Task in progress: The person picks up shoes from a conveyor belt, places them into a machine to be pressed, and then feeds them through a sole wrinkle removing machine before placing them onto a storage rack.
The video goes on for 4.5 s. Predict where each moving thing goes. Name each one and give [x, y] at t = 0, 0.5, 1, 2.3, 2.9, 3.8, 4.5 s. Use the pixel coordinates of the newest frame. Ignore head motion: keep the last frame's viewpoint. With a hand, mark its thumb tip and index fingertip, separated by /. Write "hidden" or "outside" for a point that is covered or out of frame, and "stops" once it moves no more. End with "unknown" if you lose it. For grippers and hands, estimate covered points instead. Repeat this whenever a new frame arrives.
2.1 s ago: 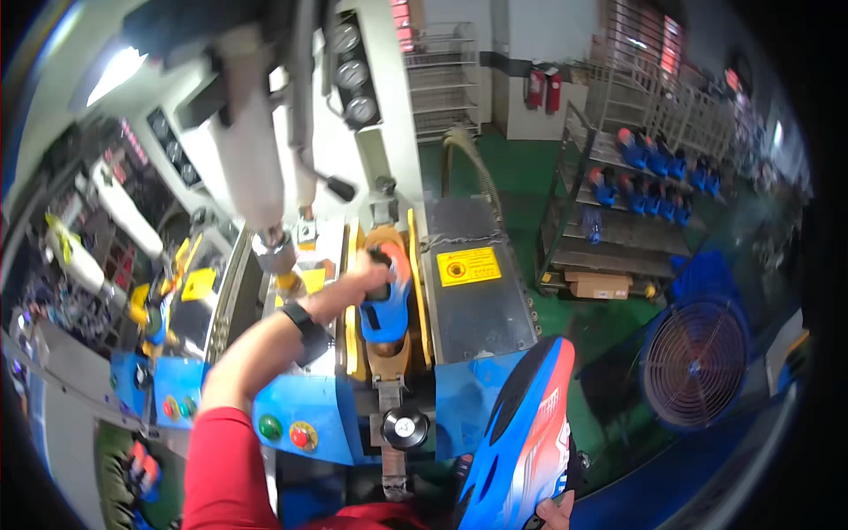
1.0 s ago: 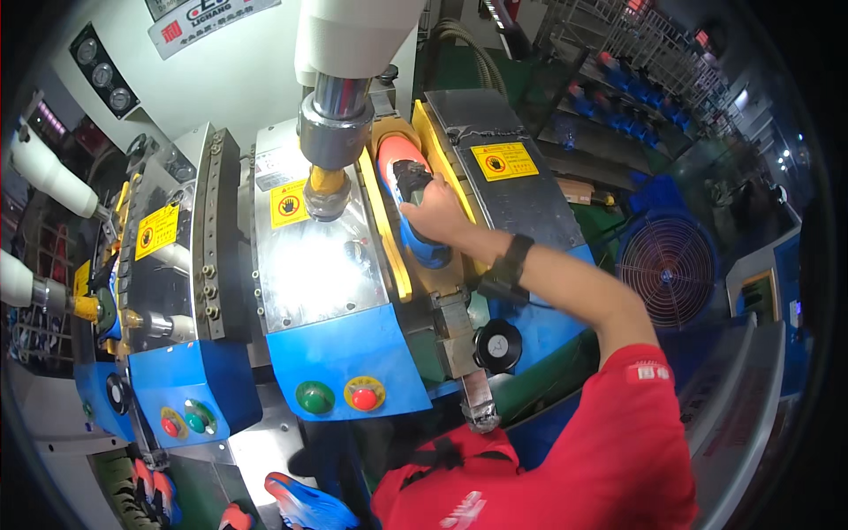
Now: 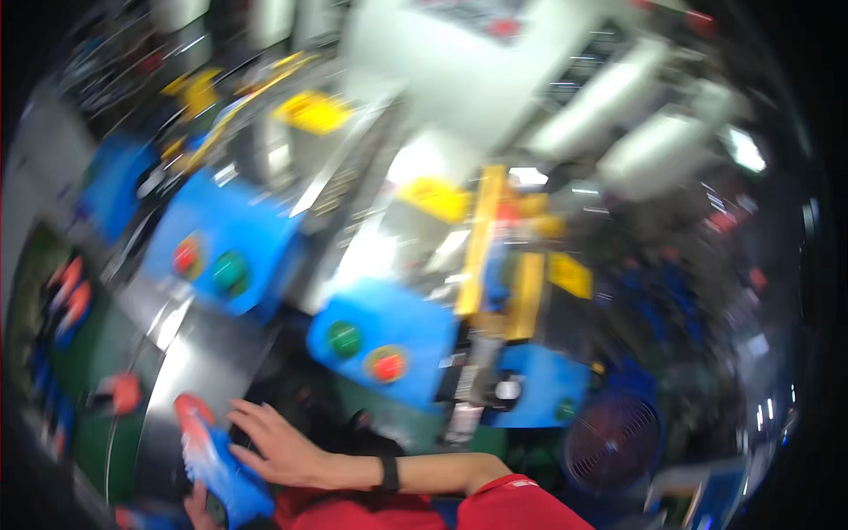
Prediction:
blue and orange sneaker: [219, 464] [174, 467] [146, 475] hidden hidden hidden hidden
blue and orange sneaker: hidden outside [141, 516] hidden hidden hidden hidden
blue and orange sneaker: [117, 395] [117, 395] [117, 395] [117, 395] [118, 403] [96, 464] [185, 331]
blue and orange sneaker: [228, 123] [228, 123] [228, 123] [228, 123] [228, 123] [228, 123] [214, 157]
left hand: [202, 476]/[205, 463] [208, 503]/[174, 501] outside/[150, 526] outside [132, 488]/[129, 484] [105, 501]/[98, 460] [231, 157]/[221, 135]
right hand: [248, 442]/[244, 408] [226, 492]/[221, 451] [158, 495]/[165, 471] outside [130, 418]/[119, 382] [133, 528]/[111, 473] [194, 431]/[215, 398]

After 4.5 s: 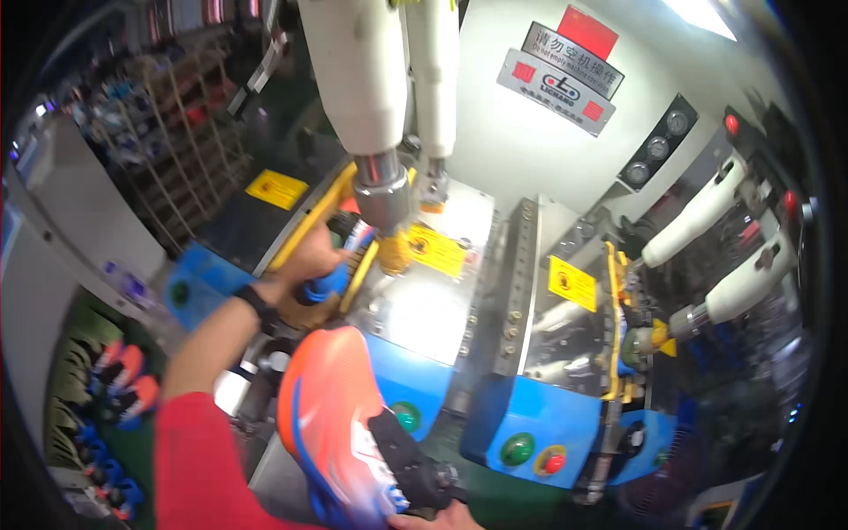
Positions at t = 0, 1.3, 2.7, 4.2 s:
blue and orange sneaker: [351, 431] [326, 255] hidden [348, 261]
blue and orange sneaker: [338, 252] [202, 436] outside hidden
blue and orange sneaker: [132, 490] [132, 490] [132, 490] [575, 489]
left hand: [350, 249]/[330, 222] [193, 467]/[204, 459] outside [548, 495]/[527, 456]
right hand: [394, 517]/[399, 484] [321, 258]/[349, 254] [177, 508]/[166, 482] [582, 520]/[582, 498]

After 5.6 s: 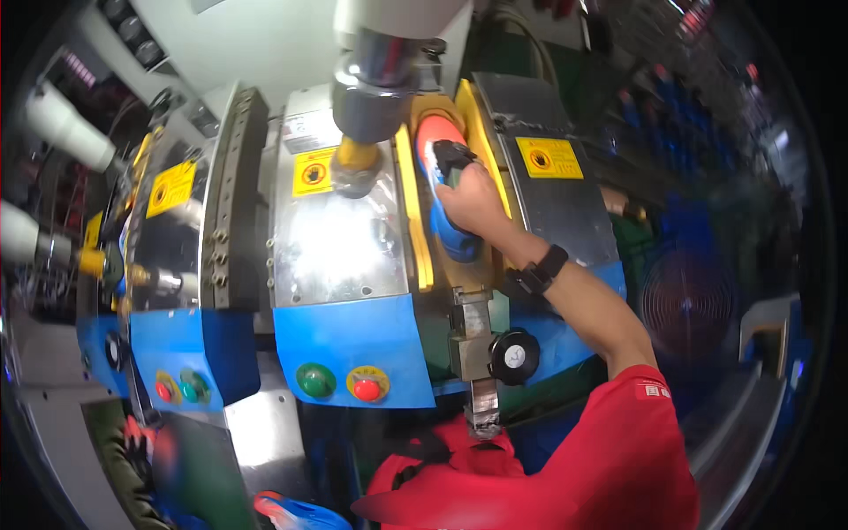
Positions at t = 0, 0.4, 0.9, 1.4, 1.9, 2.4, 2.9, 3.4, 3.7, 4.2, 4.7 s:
blue and orange sneaker: [302, 514] [267, 443] [255, 451] [258, 450] [258, 450] [258, 450] [258, 450] [258, 450] [258, 450] [256, 440] [260, 482]
blue and orange sneaker: hidden hidden hidden hidden hidden hidden hidden outside outside outside [256, 521]
left hand: [292, 500]/[288, 483] [270, 459]/[245, 458] [237, 476]/[211, 476] unknown
right hand: [447, 190]/[469, 178] [476, 206]/[496, 157] [526, 9]/[537, 32] outside/[482, 20] outside/[512, 36] outside/[566, 36] [568, 25]/[566, 34] [277, 356]/[263, 323] [305, 501]/[291, 486] [283, 451]/[274, 426] [295, 503]/[281, 472]

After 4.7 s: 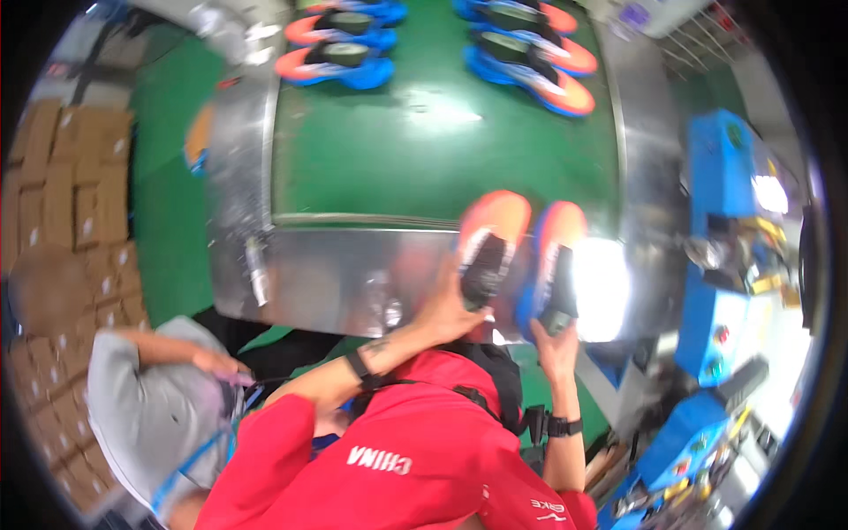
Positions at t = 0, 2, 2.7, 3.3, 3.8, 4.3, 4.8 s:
blue and orange sneaker: [554, 269] [555, 277] [558, 284] outside outside hidden hidden
blue and orange sneaker: [490, 249] [492, 262] [475, 263] [511, 484] outside hidden hidden
left hand: [486, 311]/[454, 253] [490, 289]/[499, 278] [447, 282]/[453, 244] [490, 514]/[518, 500] outside [509, 450]/[530, 449] [352, 148]/[350, 128]

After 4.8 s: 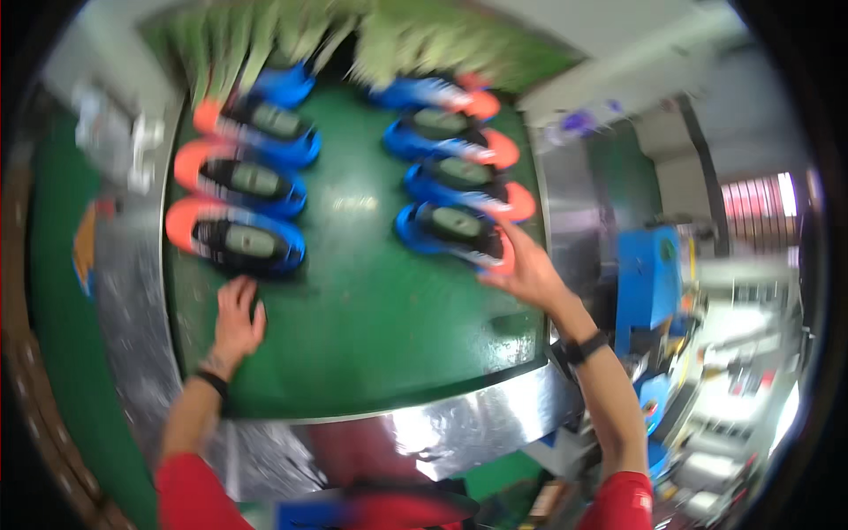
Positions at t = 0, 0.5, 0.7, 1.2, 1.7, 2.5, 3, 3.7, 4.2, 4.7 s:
blue and orange sneaker: hidden hidden [673, 313] [673, 313] [668, 315] [457, 321] [565, 372] [506, 476] [301, 447] [301, 453]
blue and orange sneaker: [454, 235] [462, 405] [484, 421] [580, 454] [645, 411] [655, 319] [684, 331] stops
blue and orange sneaker: [236, 238] [236, 238] [236, 238] [236, 238] [236, 238] [236, 238] [236, 238] [236, 238] [236, 238] [267, 309]
left hand: [262, 309]/[257, 284] [344, 341]/[340, 336] [492, 468]/[494, 443] [618, 464]/[616, 430] [669, 324]/[674, 303] [429, 358]/[423, 365] [545, 402]/[540, 370] [478, 503]/[463, 482] [332, 464]/[283, 454] [337, 490]/[290, 476]
right hand: [483, 277]/[499, 226] [507, 452]/[520, 402] [543, 526]/[585, 506] [603, 498]/[601, 477] [648, 460]/[644, 444] [660, 322]/[660, 324] [667, 364]/[688, 353] [562, 493]/[567, 477] [521, 423]/[524, 390] [276, 319]/[286, 288]

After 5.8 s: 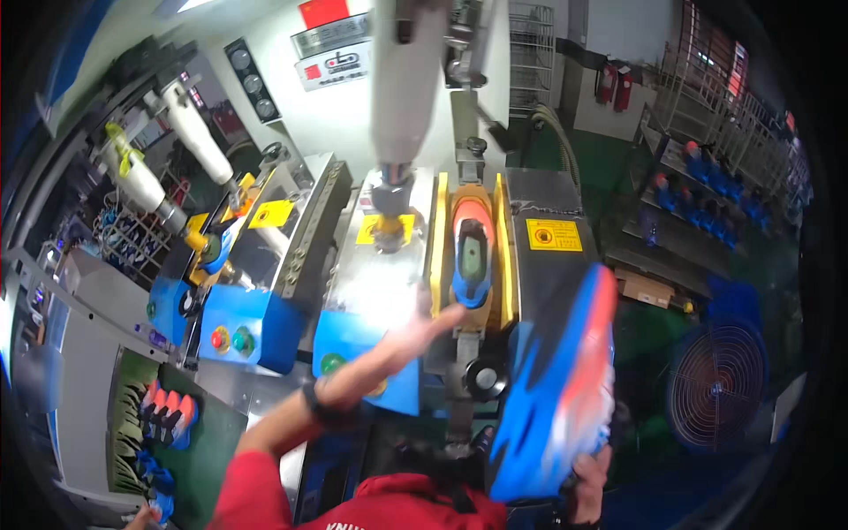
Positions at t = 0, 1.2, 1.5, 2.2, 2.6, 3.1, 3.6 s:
blue and orange sneaker: hidden hidden hidden hidden outside outside [240, 516]
blue and orange sneaker: [472, 252] [286, 486] [296, 467] [282, 479] [279, 504] [268, 507] outside
blue and orange sneaker: [556, 384] [467, 249] [474, 253] [416, 274] hidden hidden hidden
left hand: [456, 315]/[427, 292] [299, 477]/[306, 454] [284, 469]/[294, 455] [259, 492]/[274, 482] [295, 507]/[278, 514] outside outside/[227, 522]
right hand: [575, 463]/[593, 414] [462, 231]/[476, 225] [463, 257]/[493, 239] [289, 417]/[282, 396] [318, 478]/[300, 465] [279, 524]/[275, 497] outside

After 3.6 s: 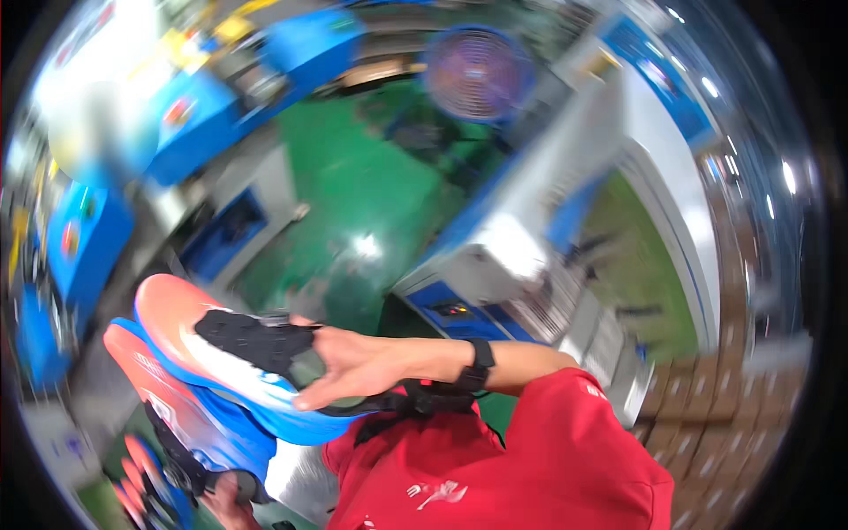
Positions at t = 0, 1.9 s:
left hand: [222, 478]/[191, 448] [323, 521]/[321, 521]
right hand: [308, 408]/[262, 339] [166, 478]/[168, 471]

